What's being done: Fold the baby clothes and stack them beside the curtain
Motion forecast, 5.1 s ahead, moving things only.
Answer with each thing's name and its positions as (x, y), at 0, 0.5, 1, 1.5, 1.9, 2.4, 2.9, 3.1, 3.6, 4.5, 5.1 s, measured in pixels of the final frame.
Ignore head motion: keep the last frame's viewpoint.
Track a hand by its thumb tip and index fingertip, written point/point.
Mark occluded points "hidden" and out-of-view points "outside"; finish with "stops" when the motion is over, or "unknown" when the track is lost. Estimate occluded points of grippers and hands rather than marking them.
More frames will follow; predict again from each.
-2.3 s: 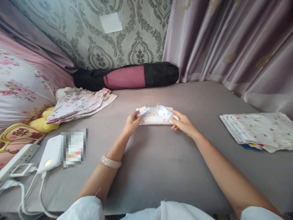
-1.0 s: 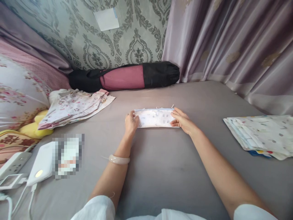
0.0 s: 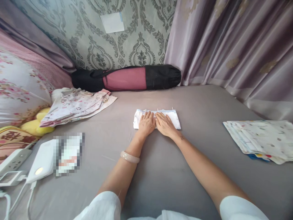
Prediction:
left hand: (154, 119)/(154, 114) (149, 116)/(145, 111) (142, 117)/(137, 111) (144, 115)/(138, 109) (147, 117)/(141, 112) (151, 117)/(147, 111) (152, 118)/(149, 112) (154, 117)/(152, 112) (156, 119)/(155, 114) (132, 110)/(135, 111) (130, 110)/(134, 110)
right hand: (157, 119)/(154, 114) (161, 118)/(163, 112) (169, 117)/(174, 111) (168, 116)/(171, 109) (166, 118)/(169, 112) (161, 118)/(163, 111) (161, 118)/(163, 112) (160, 118)/(160, 111) (159, 120)/(158, 114) (151, 118)/(153, 112) (147, 119)/(149, 112)

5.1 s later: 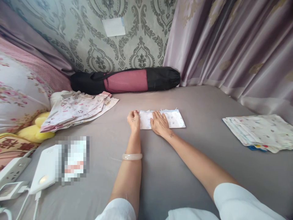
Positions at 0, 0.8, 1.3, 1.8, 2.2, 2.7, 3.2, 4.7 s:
left hand: (135, 111)/(138, 111) (134, 111)/(137, 111) (133, 111)/(136, 111) (132, 110)/(135, 110) (126, 110)/(130, 109) (129, 109)/(132, 109) (149, 116)/(152, 111) (156, 117)/(154, 114)
right hand: (152, 119)/(153, 112) (148, 118)/(150, 111) (144, 118)/(146, 112) (139, 119)/(142, 112) (136, 121)/(137, 114) (137, 123)/(137, 115) (153, 120)/(153, 114) (160, 118)/(160, 112)

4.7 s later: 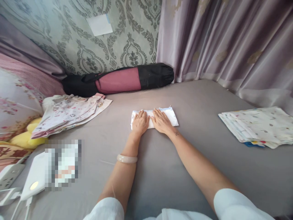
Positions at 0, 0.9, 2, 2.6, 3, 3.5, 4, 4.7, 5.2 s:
white patterned baby garment with blue trim: (154, 118) (154, 118) (153, 119) (153, 118) (154, 119) (154, 119) (154, 118) (156, 105) (158, 123)
left hand: (148, 117)/(147, 113) (148, 116)/(146, 112) (141, 115)/(138, 110) (141, 115)/(141, 112) (139, 114)/(139, 112) (139, 115)/(139, 113) (139, 115)/(139, 113) (135, 105)/(138, 102) (134, 128)/(140, 126)
right hand: (152, 117)/(153, 111) (156, 115)/(158, 110) (164, 112)/(167, 107) (165, 111)/(165, 110) (165, 111)/(165, 108) (166, 112)/(164, 109) (166, 111)/(165, 109) (175, 102)/(171, 100) (181, 122)/(174, 122)

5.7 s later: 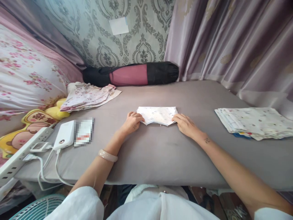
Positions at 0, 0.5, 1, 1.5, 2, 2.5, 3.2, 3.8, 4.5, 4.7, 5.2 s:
left hand: (137, 123)/(144, 122) (153, 111)/(154, 107) (156, 113)/(156, 109) (155, 113)/(151, 108) (148, 112)/(144, 108) (149, 112)/(144, 108) (155, 114)/(152, 109) (155, 116)/(156, 109) (140, 111)/(139, 108) (140, 112)/(138, 109) (136, 111)/(135, 108)
right hand: (179, 122)/(172, 122) (162, 113)/(159, 108) (158, 114)/(156, 108) (161, 113)/(162, 108) (167, 112)/(171, 108) (167, 113)/(171, 108) (161, 114)/(164, 109) (157, 112)/(158, 108) (152, 113)/(154, 108) (152, 113)/(154, 108) (148, 113)/(150, 108)

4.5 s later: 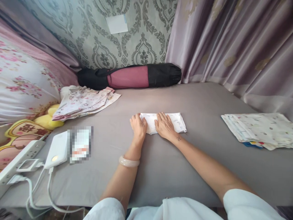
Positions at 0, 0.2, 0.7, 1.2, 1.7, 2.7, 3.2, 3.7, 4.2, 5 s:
left hand: (142, 118)/(141, 115) (142, 119)/(140, 116) (138, 118)/(137, 115) (136, 115)/(136, 114) (134, 115)/(135, 113) (146, 118)/(149, 114) (150, 121)/(153, 117) (152, 122)/(153, 117) (153, 122)/(153, 117) (155, 122)/(154, 117)
right hand: (156, 120)/(157, 114) (156, 121)/(157, 114) (151, 121)/(153, 114) (146, 120)/(148, 114) (144, 121)/(147, 114) (152, 121)/(152, 114) (155, 121)/(155, 115) (160, 121)/(161, 114) (165, 120)/(168, 114) (170, 120)/(172, 114)

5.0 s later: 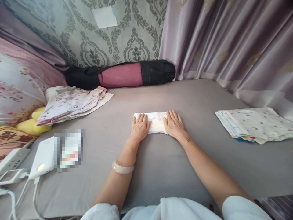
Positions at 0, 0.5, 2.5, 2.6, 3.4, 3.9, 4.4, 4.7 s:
white patterned baby garment with blue trim: (156, 123) (156, 123) (158, 121) (165, 121) (246, 118) (263, 116) (261, 117) (257, 118)
left hand: (150, 122)/(148, 116) (141, 120)/(140, 115) unknown
right hand: (165, 118)/(167, 112) (169, 117)/(171, 110) (178, 119)/(180, 121) (186, 118)/(186, 121) (277, 115)/(278, 115) outside outside (286, 120)/(288, 115)

